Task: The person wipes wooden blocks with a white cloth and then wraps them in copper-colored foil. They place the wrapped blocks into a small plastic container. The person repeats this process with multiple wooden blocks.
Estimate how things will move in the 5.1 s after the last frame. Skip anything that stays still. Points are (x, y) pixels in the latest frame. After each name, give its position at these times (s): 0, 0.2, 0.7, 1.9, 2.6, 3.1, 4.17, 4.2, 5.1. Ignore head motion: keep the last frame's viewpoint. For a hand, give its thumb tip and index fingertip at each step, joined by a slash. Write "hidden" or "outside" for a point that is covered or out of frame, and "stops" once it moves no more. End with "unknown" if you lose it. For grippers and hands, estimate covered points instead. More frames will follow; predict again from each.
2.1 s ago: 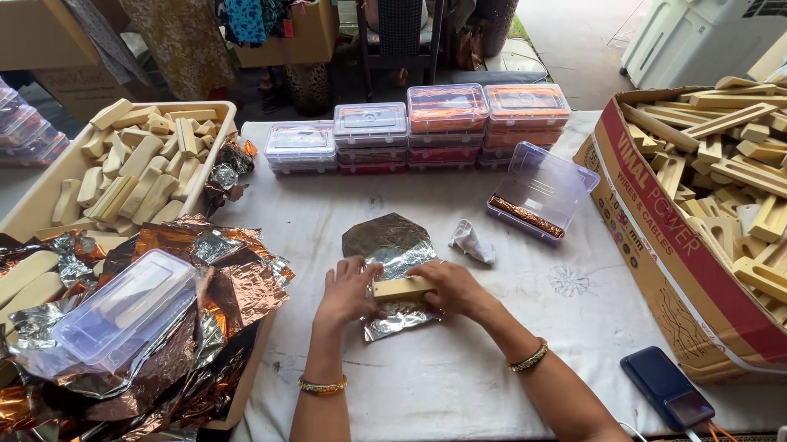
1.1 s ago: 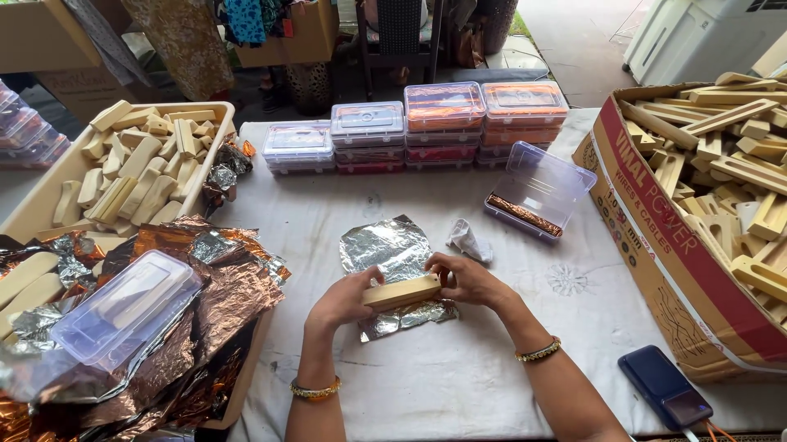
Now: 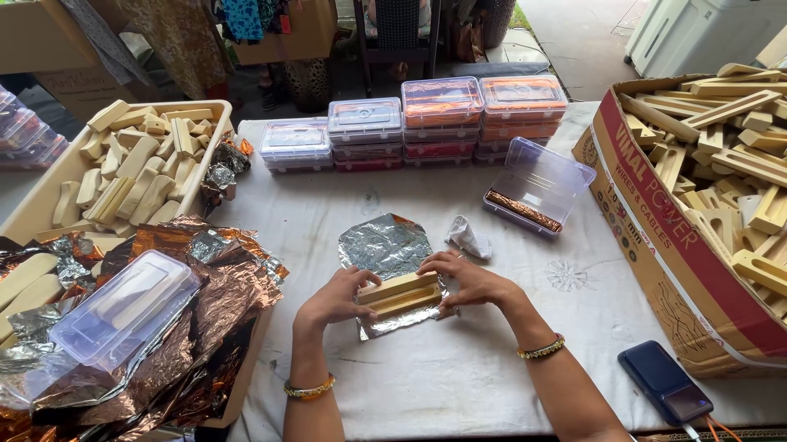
left hand: (377, 323)/(379, 284) (377, 317)/(380, 285) (384, 319)/(389, 279) (376, 287)/(369, 279) (372, 283)/(370, 279) (371, 282)/(371, 276) (382, 307)/(379, 284) (382, 307)/(379, 284) (379, 288)/(381, 274)
right hand: (441, 319)/(415, 274) (437, 313)/(417, 277) (432, 298)/(421, 271) (429, 274)/(428, 268) (425, 271)/(428, 266) (428, 268)/(428, 266) (420, 296)/(424, 284) (419, 301)/(422, 288) (431, 282)/(427, 270)

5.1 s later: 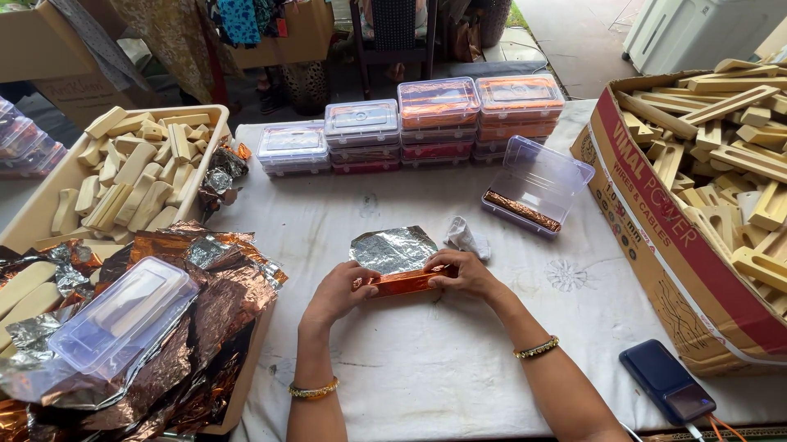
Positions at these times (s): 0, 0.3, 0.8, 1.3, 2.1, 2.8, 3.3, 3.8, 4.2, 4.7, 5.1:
left hand: (377, 291)/(379, 277) (375, 284)/(372, 272) (373, 278)/(370, 277) (375, 279)/(373, 272) (370, 284)/(368, 269) (373, 286)/(372, 265) (366, 270)/(369, 268) (382, 289)/(372, 271) (381, 282)/(375, 274) (380, 284)/(371, 247) (381, 279)/(381, 265)
right hand: (429, 284)/(425, 272) (426, 275)/(427, 263) (427, 270)/(426, 263) (425, 278)/(426, 265) (425, 276)/(428, 257) (426, 279)/(428, 256) (428, 282)/(421, 259) (424, 280)/(424, 261) (423, 270)/(425, 265) (422, 273)/(419, 253) (422, 274)/(422, 264)

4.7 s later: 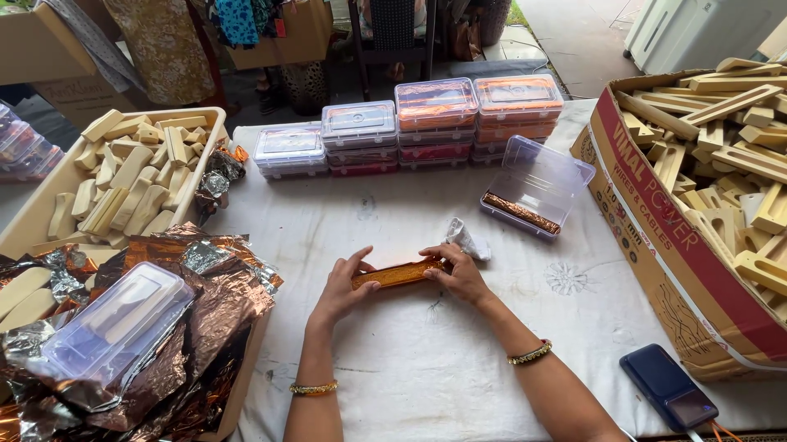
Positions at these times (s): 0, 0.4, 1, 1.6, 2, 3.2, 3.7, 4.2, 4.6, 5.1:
copper and silver foil sheet: (400, 274) (400, 275) (402, 274) (403, 276) (402, 276) (406, 282) (483, 194) (517, 192) (519, 209) (514, 210)
left hand: (380, 286)/(371, 248) (381, 281)/(381, 267) (381, 283)/(381, 268) (385, 281)/(383, 273) (388, 286)/(394, 259) (395, 279)/(402, 260) (396, 265)/(384, 236) (393, 261)/(388, 240) (391, 260)/(390, 244) (392, 260)/(393, 247)
right hand: (422, 274)/(419, 254) (422, 276)/(423, 266) (428, 276)/(427, 266) (430, 270)/(425, 256) (430, 270)/(427, 260) (423, 282)/(423, 275) (506, 206)/(507, 198) (528, 209)/(538, 198) (526, 215)/(529, 206) (524, 213)/(524, 207)

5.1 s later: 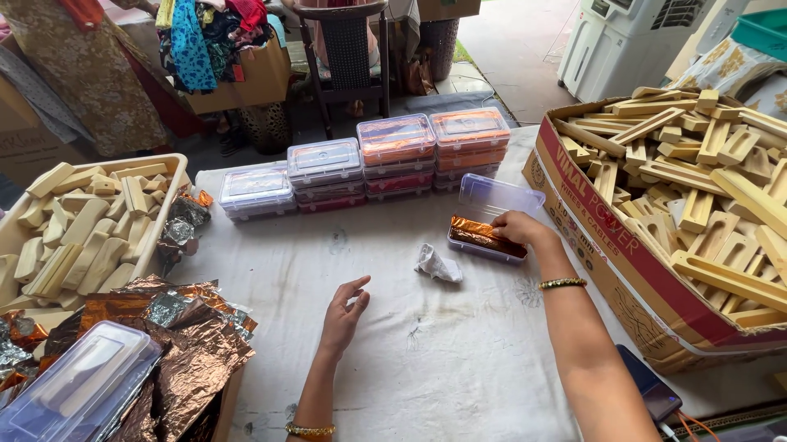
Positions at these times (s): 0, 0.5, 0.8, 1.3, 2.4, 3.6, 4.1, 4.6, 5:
smooth wooden block with holes: hidden hidden hidden hidden hidden hidden (620, 107) (374, 332) (367, 318)
grooved wooden block: hidden hidden hidden hidden (711, 174) (635, 150) (669, 110) (409, 299) (408, 303)
left hand: (369, 292)/(369, 278) (368, 291)/(373, 281) (369, 291)/(375, 281) (368, 292)/(369, 297) (361, 291)/(363, 291) (365, 294)/(365, 293) (368, 294)/(369, 292) (398, 307)/(391, 271) (363, 293)/(358, 260)
right hand: (492, 233)/(491, 228) (477, 261)/(474, 219) (477, 261)/(473, 217) (462, 232)/(457, 216) (704, 198)/(725, 174) (634, 169)/(620, 166) (658, 115)/(666, 107) (390, 295)/(381, 284) (385, 257)/(381, 250)

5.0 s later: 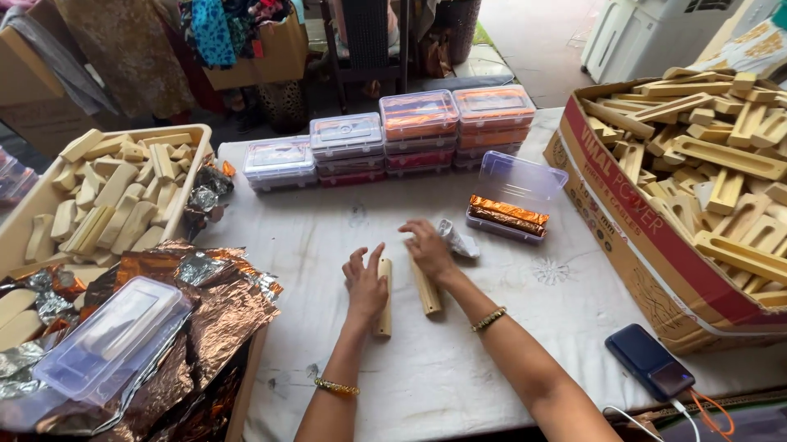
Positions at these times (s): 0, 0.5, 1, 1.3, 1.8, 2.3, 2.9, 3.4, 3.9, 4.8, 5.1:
white cloth: (459, 241) (441, 240) (412, 275) (406, 249) (410, 279) (408, 248) (408, 244) (410, 248) (420, 278) (422, 276) (409, 239)
smooth wooden block with holes: (384, 298) (385, 297) (388, 283) stops
grooved wooden block: (425, 286) (425, 277) (427, 297) (425, 290) (426, 259) (425, 284) (428, 282) (427, 283) (429, 251) (425, 250) (432, 275)
left hand: (381, 275)/(377, 242) (390, 316)/(391, 261) (425, 335)/(434, 312) (427, 331)/(431, 312) (433, 320)/(436, 321) (426, 308)/(436, 298) (429, 309)/(434, 306) (429, 306)/(438, 302) (423, 305)/(426, 308) (425, 307)/(436, 304) (432, 315)/(439, 301)
right hand: (403, 240)/(399, 233) (448, 249)/(430, 231) (412, 276)/(400, 269) (408, 253)/(396, 241) (413, 289)/(402, 274) (405, 252)/(397, 233) (404, 249)/(401, 238) (404, 252)/(402, 238) (413, 288)/(405, 266) (417, 291)/(405, 273) (405, 244)/(399, 228)

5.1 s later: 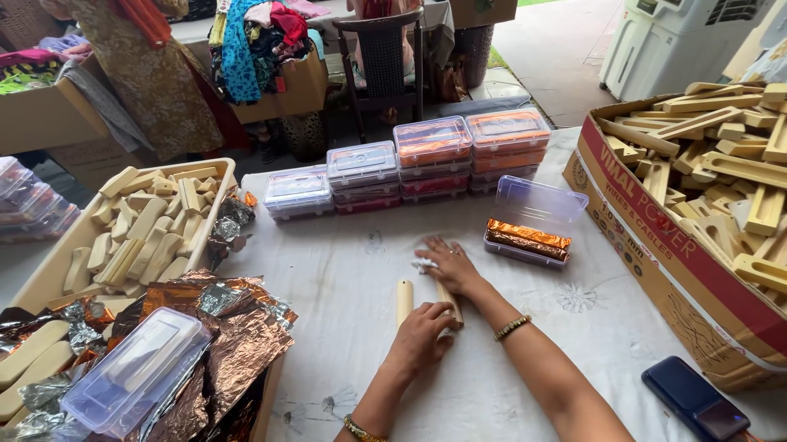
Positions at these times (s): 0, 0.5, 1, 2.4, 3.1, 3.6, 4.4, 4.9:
white cloth: (424, 264) (435, 290) (410, 301) (388, 277) (399, 336) (400, 326) (441, 262) (438, 267)
smooth wooden block with holes: (405, 303) (405, 303) (405, 303) (398, 332) (402, 302) (400, 318) (417, 315) (424, 310)
grooved wooden block: (448, 301) (452, 321) (448, 295) stops
left hand: (449, 341)/(456, 327) (444, 340)/(456, 323) (392, 338)/(371, 269) (406, 365)/(384, 281) (383, 333)/(385, 289) (378, 301)/(382, 289) (410, 323)/(399, 278) (411, 293)/(401, 261)
right hand: (420, 269)/(415, 252) (429, 293)/(419, 275) (423, 304)/(404, 301) (388, 284)/(376, 266) (397, 344)/(378, 318) (400, 334)/(385, 303) (448, 284)/(432, 261) (452, 273)/(450, 247)

